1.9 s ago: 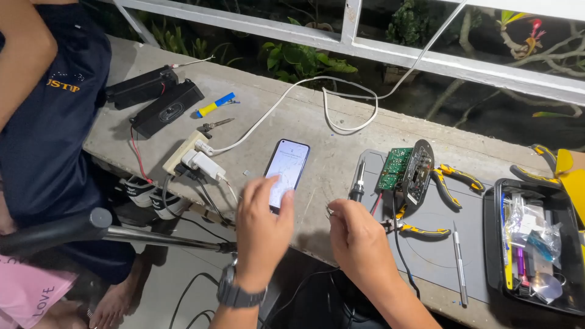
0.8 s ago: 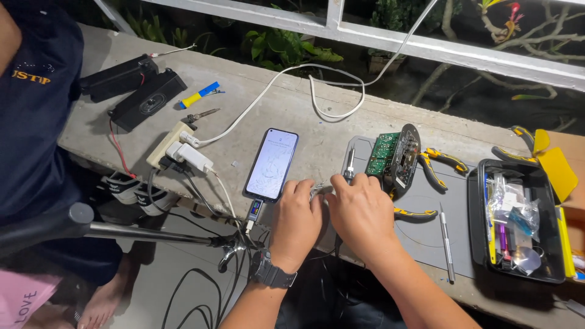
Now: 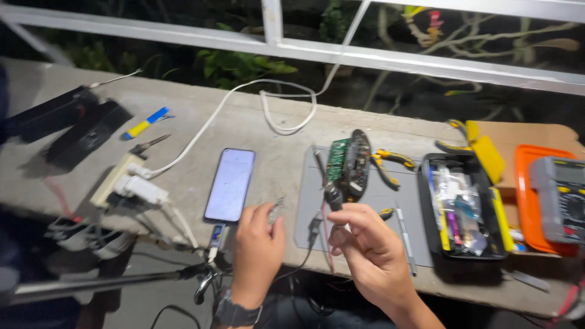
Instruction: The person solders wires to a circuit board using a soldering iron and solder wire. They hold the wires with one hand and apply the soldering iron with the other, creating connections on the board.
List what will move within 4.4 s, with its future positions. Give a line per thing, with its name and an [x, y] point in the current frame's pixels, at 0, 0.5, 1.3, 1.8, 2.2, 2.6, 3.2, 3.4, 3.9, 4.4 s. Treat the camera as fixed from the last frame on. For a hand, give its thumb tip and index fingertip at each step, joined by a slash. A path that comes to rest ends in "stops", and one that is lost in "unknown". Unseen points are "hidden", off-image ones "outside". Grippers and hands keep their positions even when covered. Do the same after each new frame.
soldering iron: [334, 198] [380, 173] [414, 121] [409, 122] [411, 122] [415, 117] [416, 117] [414, 119] [408, 127] [404, 130]
right hand: [337, 235]/[330, 220] [382, 222]/[383, 170] [409, 122]/[405, 114] [409, 128]/[401, 119] [410, 126]/[405, 118] [411, 112]/[407, 125] [413, 113]/[405, 119] [411, 119]/[405, 113] [405, 130]/[395, 122] [406, 139]/[390, 133]

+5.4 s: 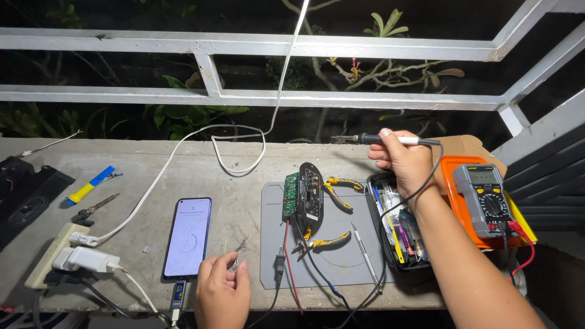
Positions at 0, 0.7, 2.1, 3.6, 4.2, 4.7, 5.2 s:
soldering iron: [377, 139] [365, 141] [369, 186] [308, 284] [309, 279] [346, 282] [355, 264]
solder wire: [238, 255] [238, 254] [238, 247] [281, 325] [275, 326] [234, 303] [242, 273]
left hand: [242, 266]/[238, 257] [242, 266]/[238, 257] [248, 264]/[241, 256] outside/[282, 307] [282, 321]/[285, 321] [247, 296]/[249, 299] [253, 269]/[255, 269]
right hand: [383, 131]/[381, 137] [360, 139]/[358, 143] [368, 188]/[372, 176] [296, 315]/[297, 310] [292, 316]/[298, 302] [353, 298]/[353, 273] [362, 269]/[357, 257]

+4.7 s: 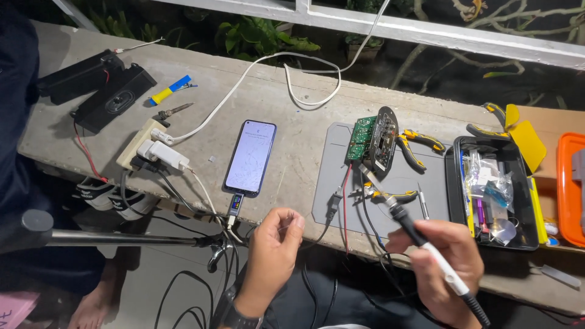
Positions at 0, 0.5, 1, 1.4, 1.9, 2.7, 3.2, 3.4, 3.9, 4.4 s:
soldering iron: [413, 233] [422, 221] [394, 218] [387, 217] [387, 217] [389, 218] [444, 247] [468, 260] [446, 263] [434, 266]
solder wire: [288, 224] [299, 200] [298, 199] [304, 202] [305, 202] [303, 202] [303, 200] [304, 199] [297, 220] [292, 246]
left hand: [301, 221]/[302, 225] [311, 198]/[312, 199] [307, 195]/[308, 198] [313, 199]/[310, 203] [314, 200]/[312, 203] [313, 199]/[311, 201] [312, 197]/[309, 198] [313, 196]/[310, 197] [308, 215]/[308, 218] [306, 240]/[305, 245]
right hand: [418, 250]/[422, 226] [430, 227]/[426, 214] [401, 218]/[394, 212] [395, 218]/[390, 213] [394, 218]/[389, 213] [396, 217]/[390, 211] [454, 251]/[448, 238] [483, 266]/[474, 250] [455, 266]/[453, 253] [443, 270]/[441, 254]

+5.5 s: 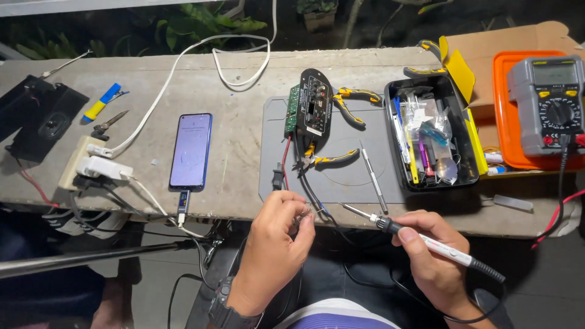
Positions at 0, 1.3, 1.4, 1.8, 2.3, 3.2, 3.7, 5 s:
soldering iron: [398, 229] [383, 236] stops
left hand: [307, 216]/[307, 219] [313, 210]/[309, 214] [314, 210]/[310, 213] [315, 209]/[315, 206] [316, 204]/[311, 208] [317, 205]/[310, 211] stops
right hand: [404, 231]/[396, 223] [386, 237]/[383, 228] stops

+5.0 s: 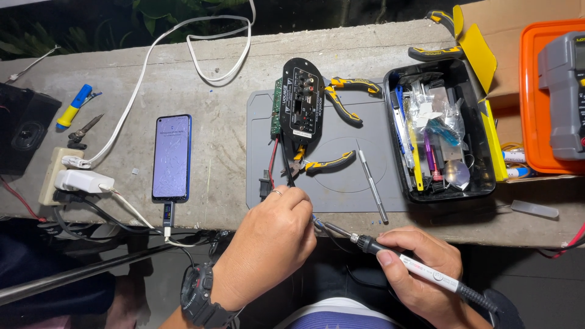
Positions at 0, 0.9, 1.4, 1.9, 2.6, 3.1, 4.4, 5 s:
solder wire: hidden hidden hidden [314, 223] [297, 214] [295, 209] stops
left hand: [308, 219]/[299, 226] [309, 220]/[299, 228] [308, 218]/[299, 227] [309, 222]/[300, 228] [292, 216]/[286, 217] [292, 213]/[289, 213] [280, 214]/[287, 209] [280, 215]/[287, 208]

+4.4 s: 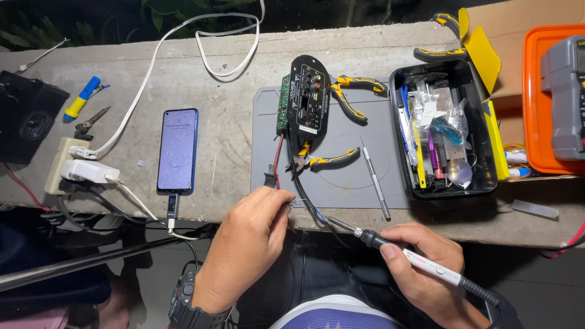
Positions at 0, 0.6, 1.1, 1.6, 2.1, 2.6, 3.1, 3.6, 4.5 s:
soldering iron: [383, 244] [382, 244] [383, 243] [384, 244] [384, 243] [399, 239] [402, 247] [370, 240] [362, 234]
solder wire: [297, 202] [297, 202] [297, 202] [297, 202] [292, 201] [270, 186] [256, 166] [245, 151] [229, 166]
black cable with blue-tipped leads: [300, 187] [300, 187] [300, 187] [300, 187] [300, 187] [300, 187] [300, 187] [300, 187] [272, 231]
left hand: [285, 208]/[291, 203] [284, 209]/[291, 203] [285, 209]/[291, 204] [283, 209]/[290, 202] [282, 209]/[289, 201] [262, 194]/[269, 184] [244, 180]/[241, 168] [249, 160]/[249, 147] [266, 214]/[270, 207]
right hand: [385, 246]/[384, 237] [386, 245]/[384, 236] [386, 246]/[385, 237] [388, 246]/[385, 236] [389, 246]/[386, 235] [410, 248]/[405, 224] [375, 264]/[374, 260] [352, 252]/[342, 252] [348, 238]/[340, 238]

